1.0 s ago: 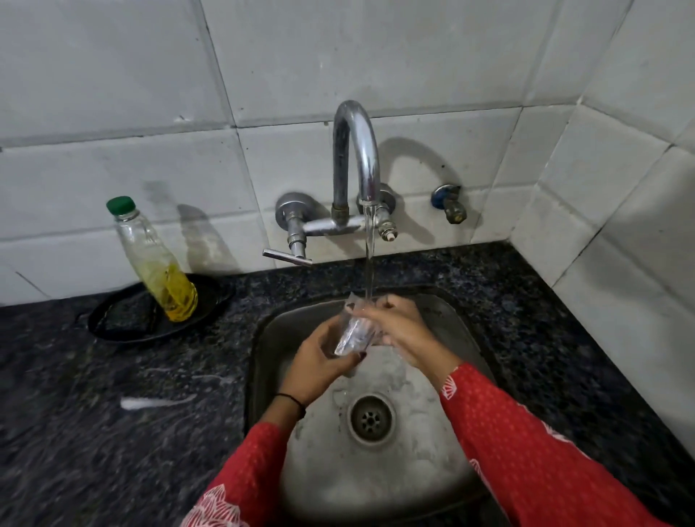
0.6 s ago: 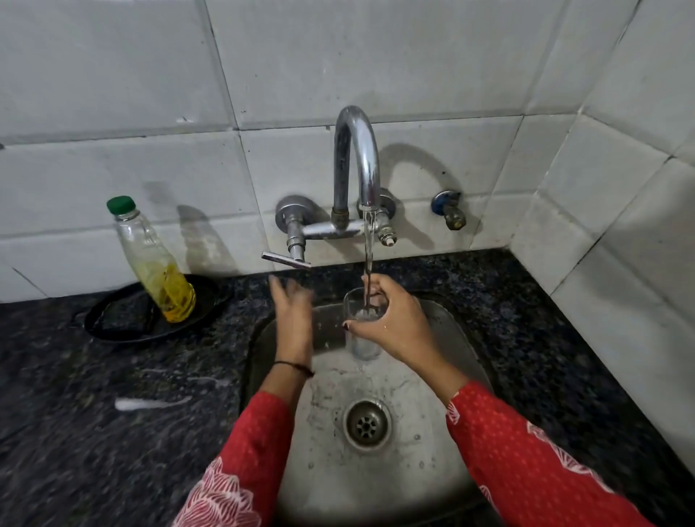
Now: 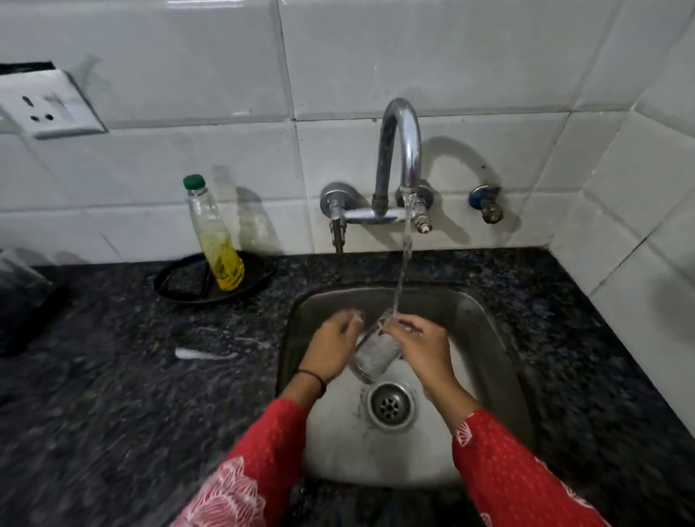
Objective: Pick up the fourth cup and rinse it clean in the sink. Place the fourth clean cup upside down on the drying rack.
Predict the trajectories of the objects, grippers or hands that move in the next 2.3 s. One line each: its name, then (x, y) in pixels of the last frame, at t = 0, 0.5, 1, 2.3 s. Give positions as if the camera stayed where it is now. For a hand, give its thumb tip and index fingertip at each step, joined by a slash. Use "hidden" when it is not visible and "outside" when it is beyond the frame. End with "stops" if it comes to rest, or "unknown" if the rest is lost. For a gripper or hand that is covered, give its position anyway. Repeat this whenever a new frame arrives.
clear drinking glass: (376, 353) (341, 405) (267, 366) outside
left hand: (361, 319)/(359, 308) (345, 414)/(322, 376) (272, 390)/(251, 325) outside
right hand: (380, 323)/(386, 320) (365, 386)/(356, 406) (280, 396)/(278, 335) outside

